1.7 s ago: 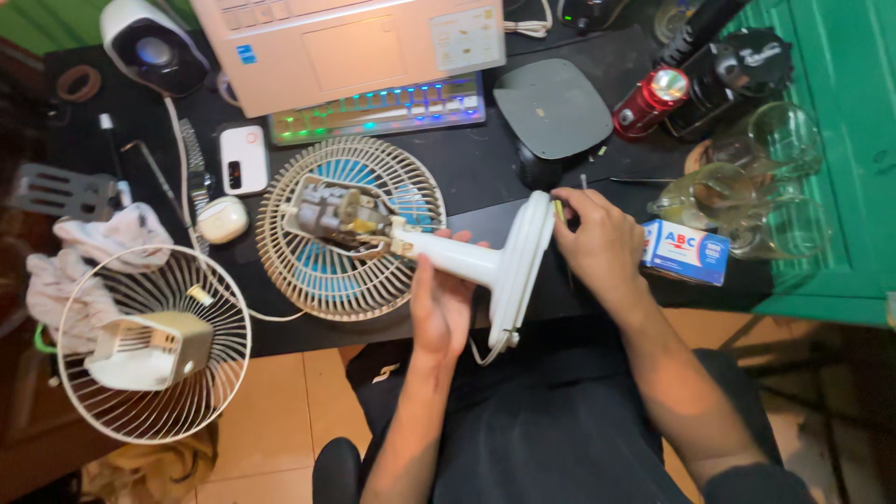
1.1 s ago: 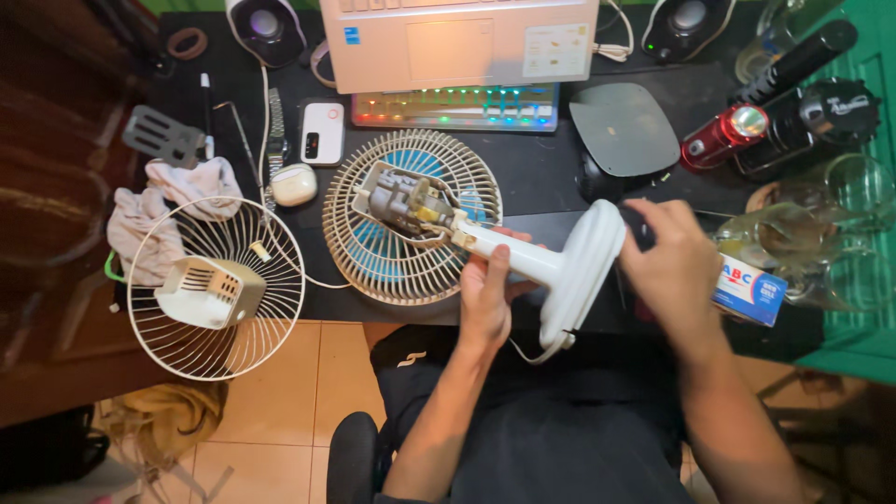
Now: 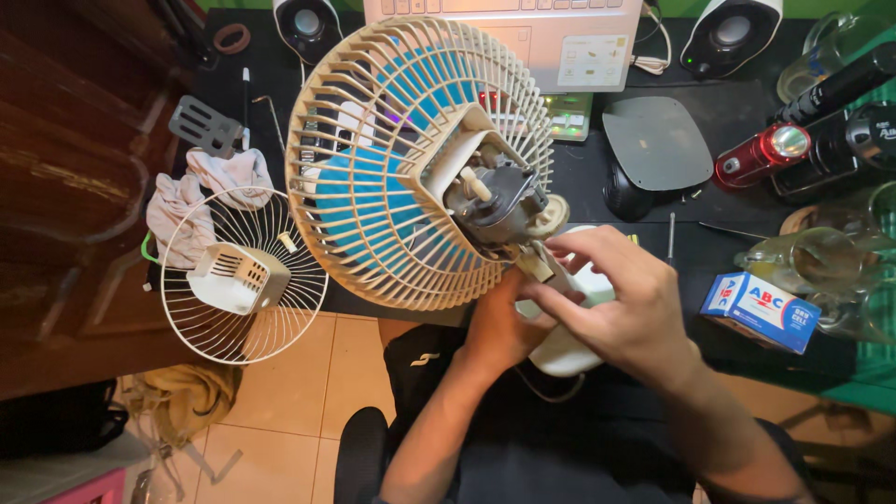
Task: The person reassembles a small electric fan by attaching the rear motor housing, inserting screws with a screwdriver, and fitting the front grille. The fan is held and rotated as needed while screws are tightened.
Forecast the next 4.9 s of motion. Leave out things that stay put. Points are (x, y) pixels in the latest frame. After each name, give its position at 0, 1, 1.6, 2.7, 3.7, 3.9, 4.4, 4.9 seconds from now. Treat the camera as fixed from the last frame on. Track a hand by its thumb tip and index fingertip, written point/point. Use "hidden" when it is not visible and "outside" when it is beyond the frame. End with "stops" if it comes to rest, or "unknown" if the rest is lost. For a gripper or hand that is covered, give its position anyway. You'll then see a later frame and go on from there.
small white electric fan with blue blades: (469, 203) (503, 207) (478, 207) (497, 214) (534, 189) (556, 185) (515, 188) (500, 204)
left hand: (566, 309)/(553, 258) (591, 326)/(565, 288) (561, 313)/(544, 288) (536, 278)/(500, 221) (466, 292)/(451, 217) (465, 293)/(445, 223) (479, 269)/(451, 191) (491, 306)/(490, 213)
right hand: (531, 292)/(552, 241) (552, 242)/(591, 187) (548, 270)/(607, 196) (543, 255)/(585, 199) (647, 242)/(661, 166) (704, 241)/(708, 176) (615, 361)/(695, 224) (451, 317)/(510, 269)

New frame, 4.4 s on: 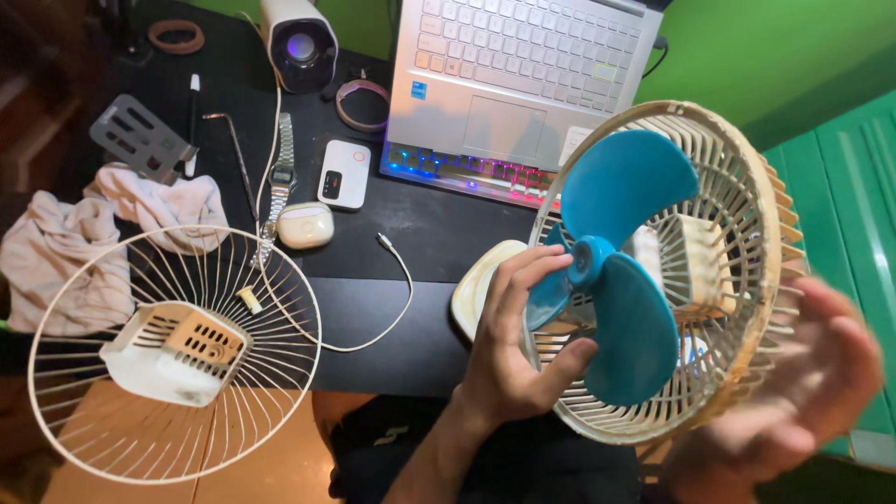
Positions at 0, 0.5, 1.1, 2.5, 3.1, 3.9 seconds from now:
small white electric fan with blue blades: (644, 273) (667, 292) (669, 328) (700, 328) (730, 280) (741, 226)
left hand: (590, 347)/(559, 266) (594, 385)/(629, 296) (611, 404)/(613, 342) (633, 355)/(658, 346) (661, 346)/(710, 339) (746, 337)/(736, 253)
right hand: (810, 448)/(826, 321) (667, 412)/(775, 369) (725, 495)/(809, 446) (883, 482)/(887, 371) outside outside

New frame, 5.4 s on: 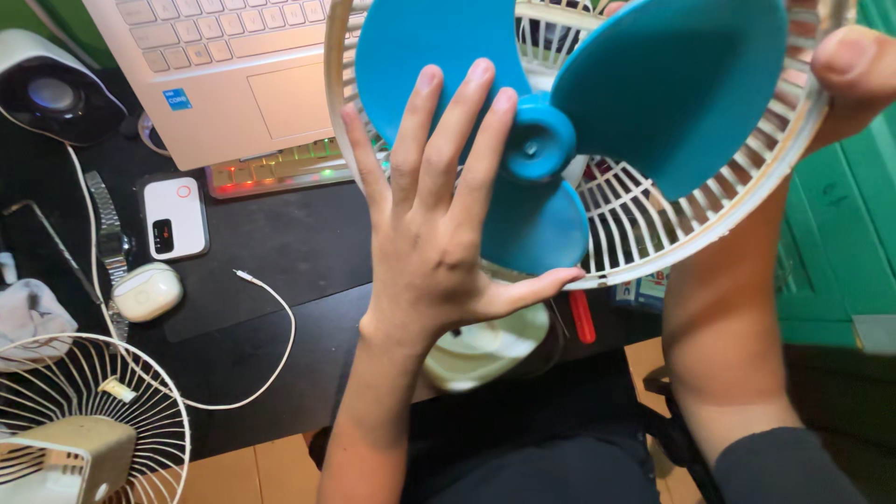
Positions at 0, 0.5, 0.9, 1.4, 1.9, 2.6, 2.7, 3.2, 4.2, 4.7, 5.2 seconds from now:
small white electric fan with blue blades: (553, 154) (543, 151) (540, 154) (533, 145) (531, 146) (533, 162) (531, 160) (552, 161) (573, 176) (532, 183) (452, 197)
left hand: (581, 264)/(500, 101) (551, 261)/(508, 103) (548, 258)/(504, 106) (538, 254)/(477, 88) (534, 262)/(471, 90) (501, 278)/(460, 127) (499, 281)/(458, 133) (497, 283)/(381, 159) (594, 297)/(482, 189) (518, 287)/(423, 172) (403, 264)/(410, 241)
right hand: (837, 50)/(704, 12) (794, 65)/outside (781, 68)/(680, 0) (772, 72)/outside (763, 82)/(675, 5) (780, 83)/outside (774, 85)/outside (763, 80)/outside (727, 133)/(675, 28) (717, 197)/(690, 74) (581, 280)/(620, 131)

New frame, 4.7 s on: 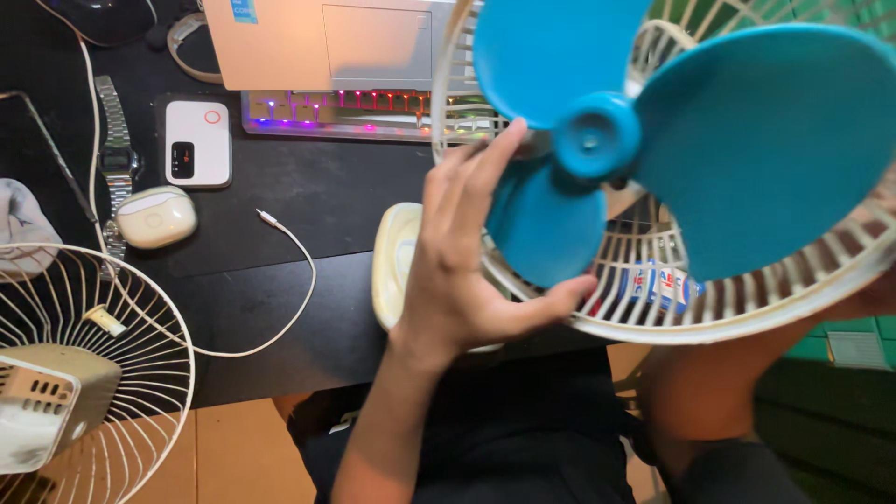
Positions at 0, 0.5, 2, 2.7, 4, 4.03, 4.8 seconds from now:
small white electric fan with blue blades: (630, 175) (553, 175) (429, 249) (432, 252) (371, 263) (370, 265) (378, 255)
left hand: (583, 282)/(516, 143) (461, 239)/(481, 215) (397, 290)/(372, 247) (391, 286)/(361, 247) (400, 261)/(376, 223) (399, 262)/(376, 223) (362, 300)/(335, 263)
right hand: (835, 221)/(833, 89) (708, 285)/(786, 133) (624, 290)/(633, 270) (599, 300)/(629, 229) (553, 302)/(583, 253) (554, 301)/(585, 252) (566, 289)/(592, 228)

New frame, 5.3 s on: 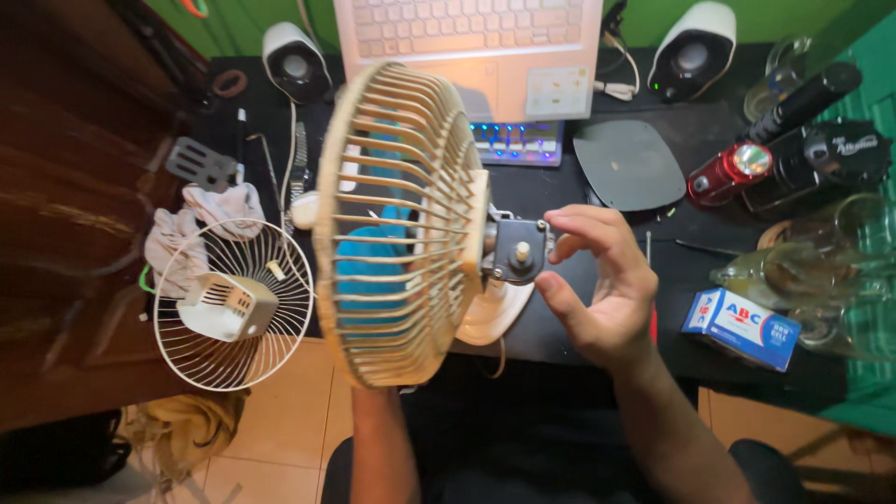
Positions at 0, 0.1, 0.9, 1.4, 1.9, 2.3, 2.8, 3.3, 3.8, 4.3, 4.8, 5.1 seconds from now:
small white electric fan with blue blades: (427, 235) (421, 239) (400, 232) (415, 236) (395, 234) (398, 227) (407, 218) (450, 233) (426, 238) (429, 239) (417, 230) (425, 235)
left hand: (408, 268)/(399, 240) (411, 271)/(403, 242) (374, 327)/(400, 279) (417, 349)/(407, 287) (436, 396)/(386, 295) (424, 377)/(388, 285) (421, 378)/(389, 297) (421, 396)/(366, 317) (404, 383)/(367, 327) (513, 348)/(473, 301) (516, 296)/(491, 277) (510, 283)/(491, 272)
right hand: (537, 276)/(557, 221) (530, 288)/(552, 224) (537, 265)/(558, 208) (551, 260)/(565, 191) (544, 271)/(565, 204) (541, 277)/(563, 212) (533, 277)/(555, 214) (542, 280)/(561, 216) (572, 301)/(591, 233) (574, 316)/(580, 273) (551, 356)/(544, 313) (543, 350)/(538, 307)

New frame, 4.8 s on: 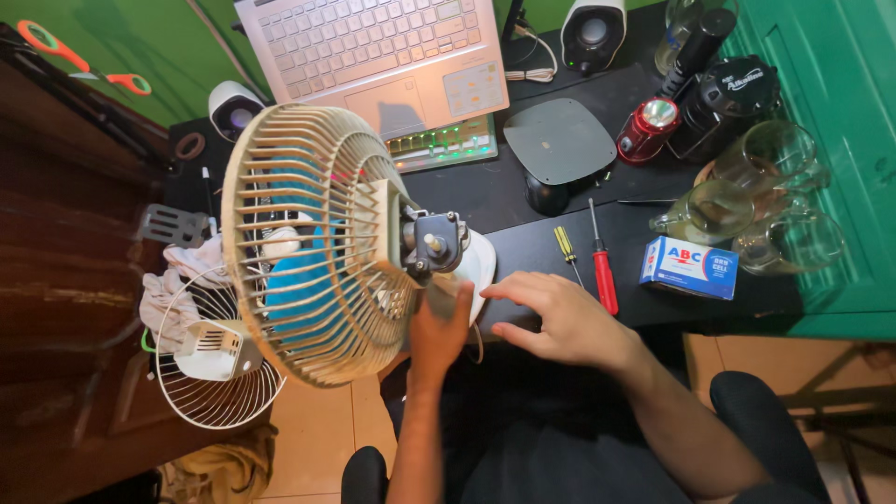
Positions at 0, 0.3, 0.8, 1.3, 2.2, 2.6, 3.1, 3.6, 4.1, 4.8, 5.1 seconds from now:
small white electric fan with blue blades: (350, 245) (367, 248) (377, 239) (374, 236) (366, 249) stops
cream plastic rear motor housing: (217, 350) (217, 350) (217, 350) (217, 350) (217, 350) (217, 350) (242, 352) (257, 375) (295, 446) (540, 283) (537, 230)
left hand: (469, 288)/(448, 276) (463, 278)/(450, 272) (463, 279)/(467, 270) (459, 305)/(439, 277) (358, 370)/(348, 361) (255, 384)/(201, 381) (274, 366)/(164, 362) (198, 452)/(185, 385) (190, 480)/(281, 384) (346, 446)/(276, 376) (281, 392)/(195, 296)
right hand: (498, 334)/(486, 297) (489, 329)/(479, 292) (456, 318)/(447, 283) (452, 314)/(445, 299) (411, 386)/(400, 370) (327, 412)/(305, 383) (288, 424)/(257, 375) (284, 423)/(241, 352) outside/(220, 457) (550, 350)/(575, 213) (544, 291)/(574, 169)

